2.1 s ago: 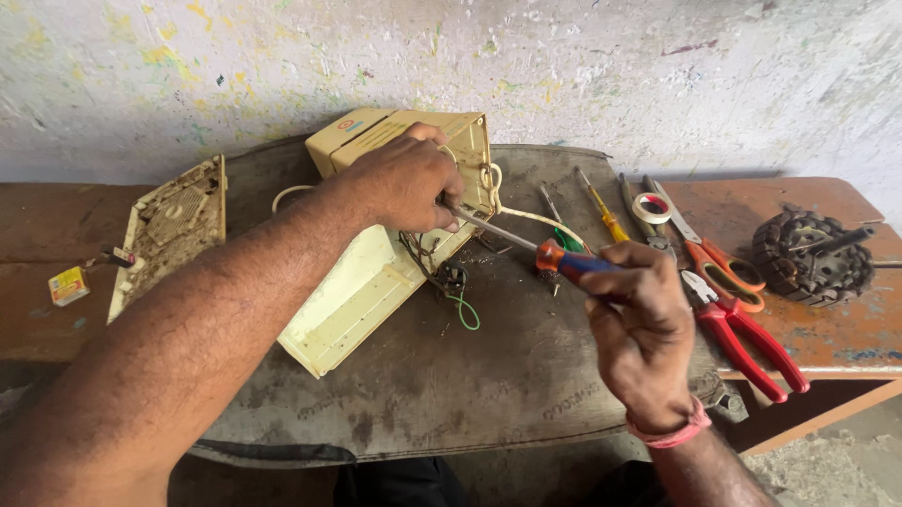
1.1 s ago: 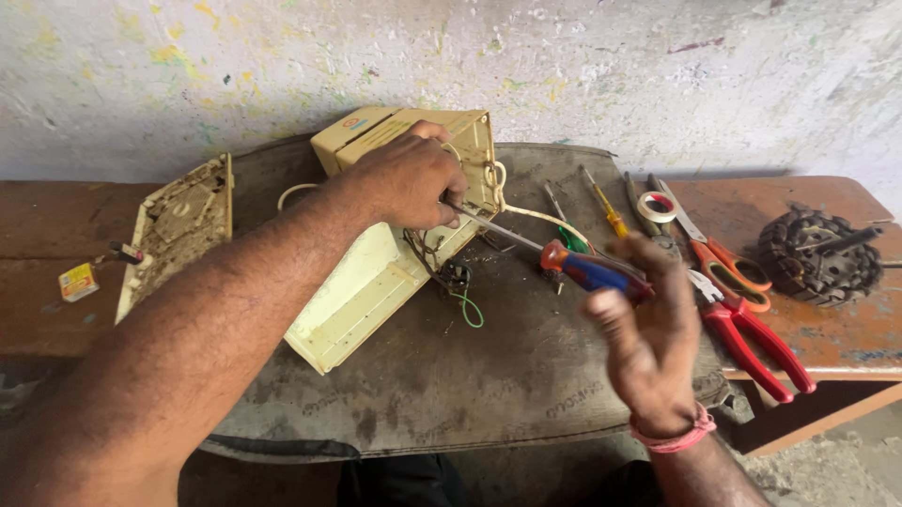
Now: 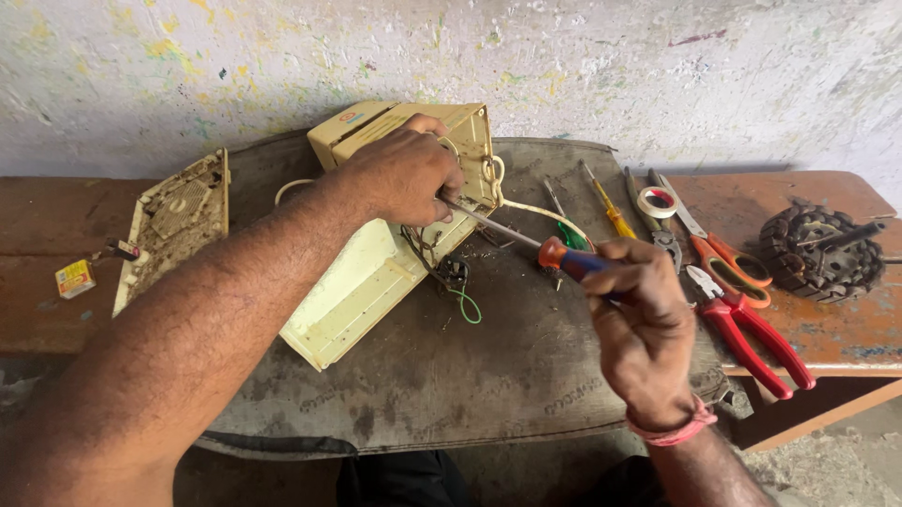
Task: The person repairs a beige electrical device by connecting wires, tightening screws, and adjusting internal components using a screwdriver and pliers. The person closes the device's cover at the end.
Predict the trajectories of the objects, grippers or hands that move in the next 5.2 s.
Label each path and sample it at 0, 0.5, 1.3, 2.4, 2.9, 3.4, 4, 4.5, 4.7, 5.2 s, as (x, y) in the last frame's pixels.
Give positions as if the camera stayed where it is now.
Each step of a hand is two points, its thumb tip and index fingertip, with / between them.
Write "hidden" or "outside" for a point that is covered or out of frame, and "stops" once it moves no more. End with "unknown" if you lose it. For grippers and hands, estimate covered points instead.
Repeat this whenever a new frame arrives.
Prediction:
long screwdriver with blue and orange handle: (550, 252) (550, 253) (549, 252) (592, 259) (724, 267) (615, 255) stops
left hand: (442, 224)/(444, 203) (438, 224)/(444, 204) (439, 221)/(437, 205) (439, 218)/(444, 200) (451, 183)/(464, 181) (432, 157)/(443, 98) (425, 172)/(386, 127) (401, 192)/(378, 153) (417, 201)/(389, 168) (443, 201)/(396, 168)
right hand: (600, 294)/(606, 266) (606, 287)/(616, 259) (597, 305)/(611, 260) (628, 298)/(642, 289) (764, 315)/(775, 303) (608, 248)/(619, 235) (426, 203)/(442, 199) (421, 208)/(445, 209) (423, 206)/(442, 211) (437, 198)/(438, 204)

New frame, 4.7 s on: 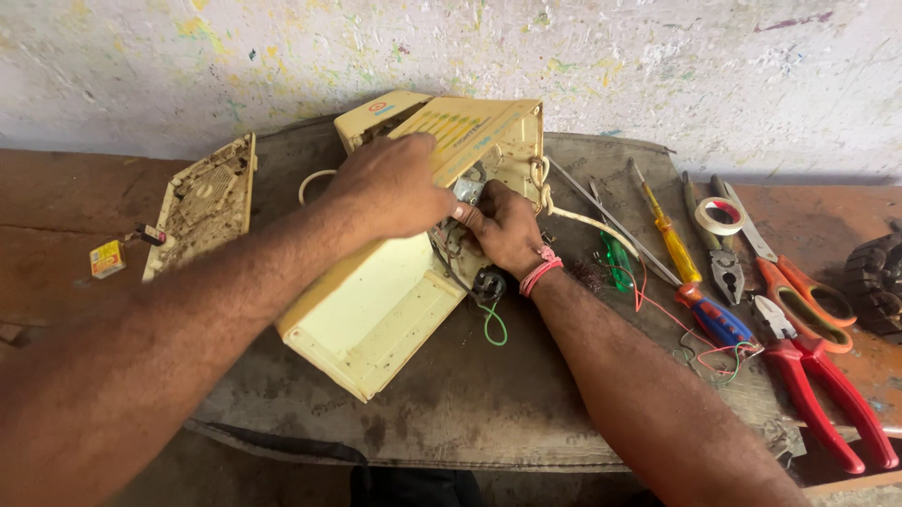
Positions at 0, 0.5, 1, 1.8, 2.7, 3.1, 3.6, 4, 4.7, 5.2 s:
left hand: (449, 206)/(421, 166) (478, 207)/(429, 166) (342, 140)/(344, 140) (325, 131)/(341, 133) (322, 130)/(350, 137) (322, 130)/(349, 135) (326, 133)/(347, 137) (316, 131)/(338, 133) (298, 130)/(322, 129) (303, 128)/(327, 132)
right hand: (456, 207)/(477, 213) (472, 199)/(472, 205) (463, 186)/(475, 208) (471, 182)/(487, 187) (458, 259)/(469, 247) (492, 242)/(483, 229) (481, 183)/(481, 193) (407, 159)/(406, 171) (490, 133)/(468, 162) (439, 186)/(459, 153)

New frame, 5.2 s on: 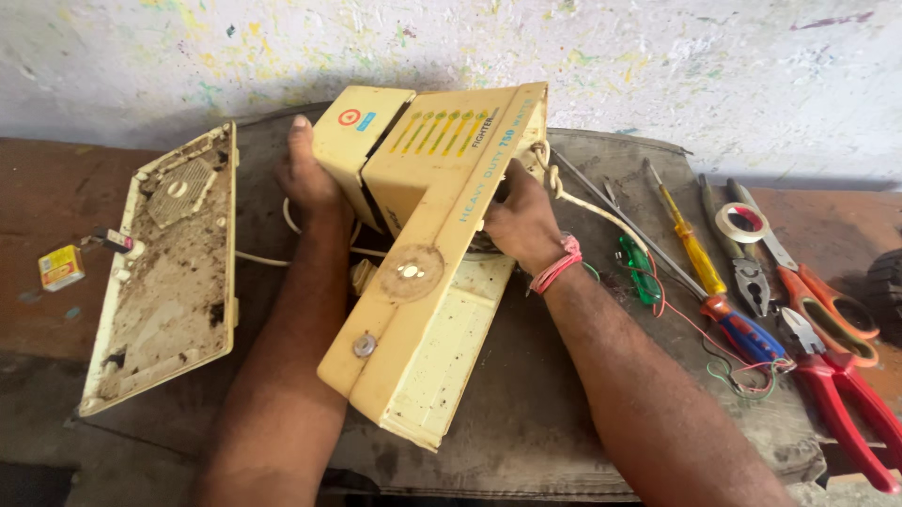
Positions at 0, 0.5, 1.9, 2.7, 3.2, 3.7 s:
beige mixer grinder housing: (427, 232) (428, 233) (452, 227) (495, 283) (491, 273) (493, 266)
small green-handled screwdriver: (633, 256) (633, 256) (633, 256) (633, 256) (645, 255) (676, 258)
left hand: (296, 121)/(324, 125) (318, 124)/(346, 123) (456, 27)/(412, 21) (613, 143)/(568, 91) (535, 84)/(509, 70) (569, 95)/(510, 48)
right hand: (462, 196)/(481, 157) (468, 202)/(487, 169) (546, 186)/(521, 168) (649, 256)/(666, 257) (645, 282)/(663, 250) (696, 264)/(700, 250)

